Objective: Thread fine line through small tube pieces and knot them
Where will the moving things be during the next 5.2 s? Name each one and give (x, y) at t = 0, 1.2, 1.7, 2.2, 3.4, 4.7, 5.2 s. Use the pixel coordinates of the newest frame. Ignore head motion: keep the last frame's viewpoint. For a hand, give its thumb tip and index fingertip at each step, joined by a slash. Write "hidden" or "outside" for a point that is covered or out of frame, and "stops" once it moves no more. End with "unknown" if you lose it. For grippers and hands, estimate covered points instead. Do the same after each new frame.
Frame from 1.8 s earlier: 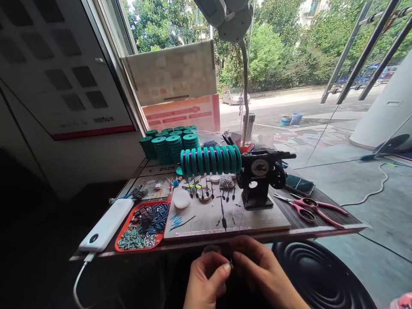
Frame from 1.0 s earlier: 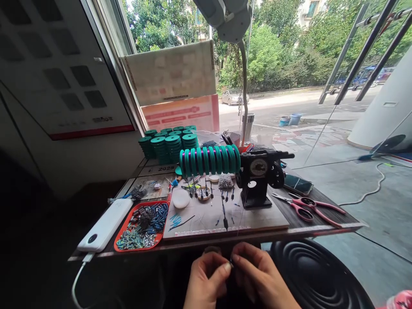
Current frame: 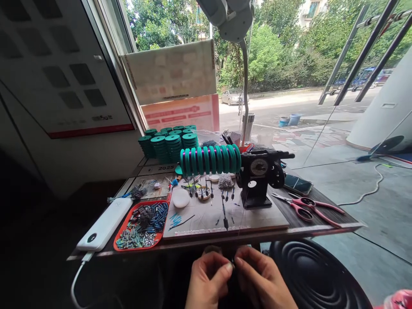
small tube piece with metal fitting: (232, 264) (231, 263) (236, 266) (238, 266) (218, 257) hidden (224, 261)
left hand: (232, 264)/(230, 272) (230, 262)/(230, 267) (235, 267)/(235, 272) (239, 268)/(238, 274) (218, 258)/(215, 260) (208, 254)/(215, 257) (223, 264)/(218, 263)
right hand: (235, 257)/(236, 268) (239, 273)/(236, 275) (241, 276)/(240, 287) (253, 275)/(251, 284) (224, 257)/(217, 265) (195, 241)/(196, 242) (234, 281)/(221, 278)

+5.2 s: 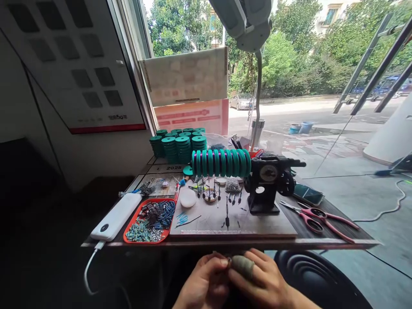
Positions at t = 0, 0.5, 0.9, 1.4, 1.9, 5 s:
small tube piece with metal fitting: (229, 260) (226, 258) (224, 257) (222, 255) (231, 262) hidden
left hand: (228, 263)/(223, 261) (225, 262)/(227, 271) (209, 251)/(212, 249) (223, 259)/(219, 261) (228, 263)/(225, 263) unknown
right hand: (239, 278)/(226, 276) (229, 279)/(229, 287) (200, 237)/(201, 237) (225, 240)/(221, 246) (237, 276)/(228, 274) unknown

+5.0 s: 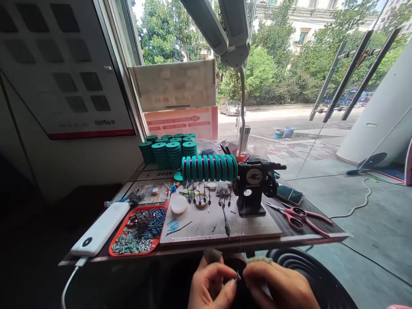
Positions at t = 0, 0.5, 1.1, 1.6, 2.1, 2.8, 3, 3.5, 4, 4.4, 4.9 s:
small tube piece with metal fitting: hidden hidden (240, 274) (239, 275) (237, 279) (238, 276) (236, 275) (234, 280) hidden hidden hidden

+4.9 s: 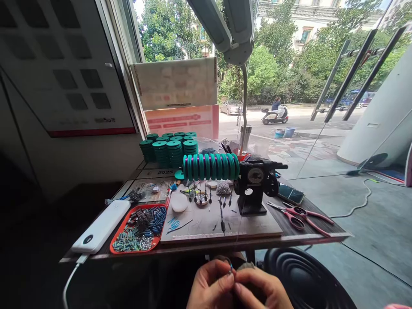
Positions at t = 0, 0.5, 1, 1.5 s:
fine fishing line: (238, 234) (239, 234) (228, 228) (219, 223)

